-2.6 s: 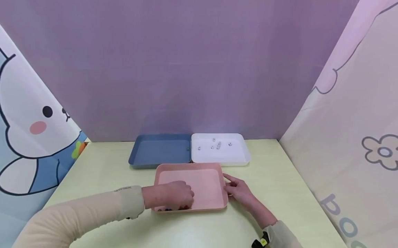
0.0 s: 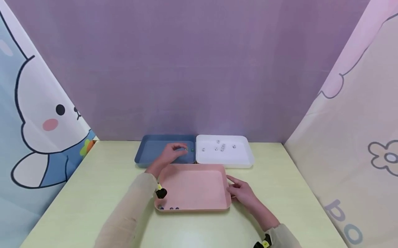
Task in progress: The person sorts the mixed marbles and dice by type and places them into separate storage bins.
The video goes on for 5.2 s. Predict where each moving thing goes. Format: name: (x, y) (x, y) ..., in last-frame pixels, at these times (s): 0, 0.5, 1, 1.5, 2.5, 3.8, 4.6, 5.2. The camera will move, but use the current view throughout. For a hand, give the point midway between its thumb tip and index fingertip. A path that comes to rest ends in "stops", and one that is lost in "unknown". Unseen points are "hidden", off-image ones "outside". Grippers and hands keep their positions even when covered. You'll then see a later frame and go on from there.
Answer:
green glass marble: (187, 150) (189, 149) (194, 148) (193, 148) (193, 148) hidden (193, 161) (193, 161)
left hand: (187, 151) (188, 148) (193, 149) (192, 149) (192, 149) (184, 190) (179, 209) (177, 208)

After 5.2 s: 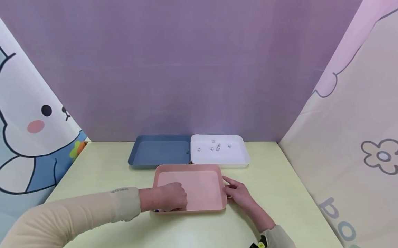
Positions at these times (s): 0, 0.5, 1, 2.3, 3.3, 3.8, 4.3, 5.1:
blue glass marble: hidden hidden hidden (184, 162) (189, 140) (188, 138) (187, 137) (187, 150)
left hand: (172, 210) (171, 207) (175, 202) (184, 164) (189, 141) (188, 139) (186, 139) (183, 150)

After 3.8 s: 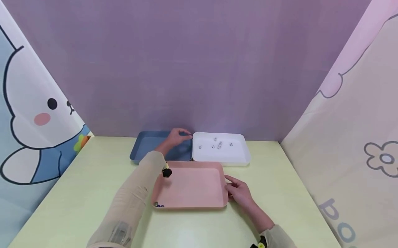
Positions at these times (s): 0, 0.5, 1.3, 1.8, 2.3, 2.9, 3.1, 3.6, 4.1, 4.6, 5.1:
blue glass marble: (191, 136) (190, 134) (189, 148) stops
left hand: (191, 136) (189, 136) (186, 147) (185, 168) (168, 196) (164, 204) (167, 203) (162, 200) (158, 190) (163, 182) (162, 182)

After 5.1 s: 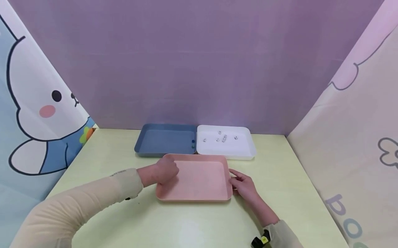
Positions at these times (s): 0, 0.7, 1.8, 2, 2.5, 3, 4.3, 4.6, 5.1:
blue glass marble: hidden hidden (192, 140) (193, 135) (193, 130) (194, 131) hidden hidden hidden
left hand: (166, 176) (170, 172) (190, 141) (191, 135) (191, 131) (193, 131) (192, 142) (191, 154) (191, 161)

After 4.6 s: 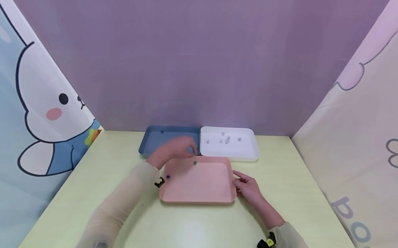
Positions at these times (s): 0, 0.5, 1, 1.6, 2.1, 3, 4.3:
green glass marble: (195, 163) (196, 164) (197, 163) (198, 163) (201, 156) (197, 139) (197, 141)
left hand: (194, 155) (194, 162) (195, 160) (198, 163) (199, 157) (196, 139) (196, 141)

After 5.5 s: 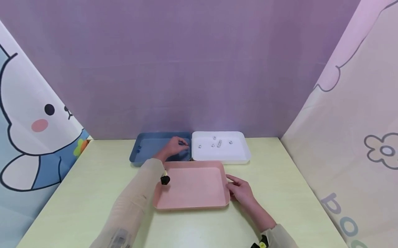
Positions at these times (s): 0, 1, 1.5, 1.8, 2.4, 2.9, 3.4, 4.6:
blue glass marble: (163, 176) (163, 176) (163, 176) hidden hidden hidden hidden (173, 158)
green glass marble: (188, 145) (173, 139) stops
left hand: (187, 147) (163, 160) (168, 165) (169, 167) (170, 166) (169, 163) (164, 164) (180, 152)

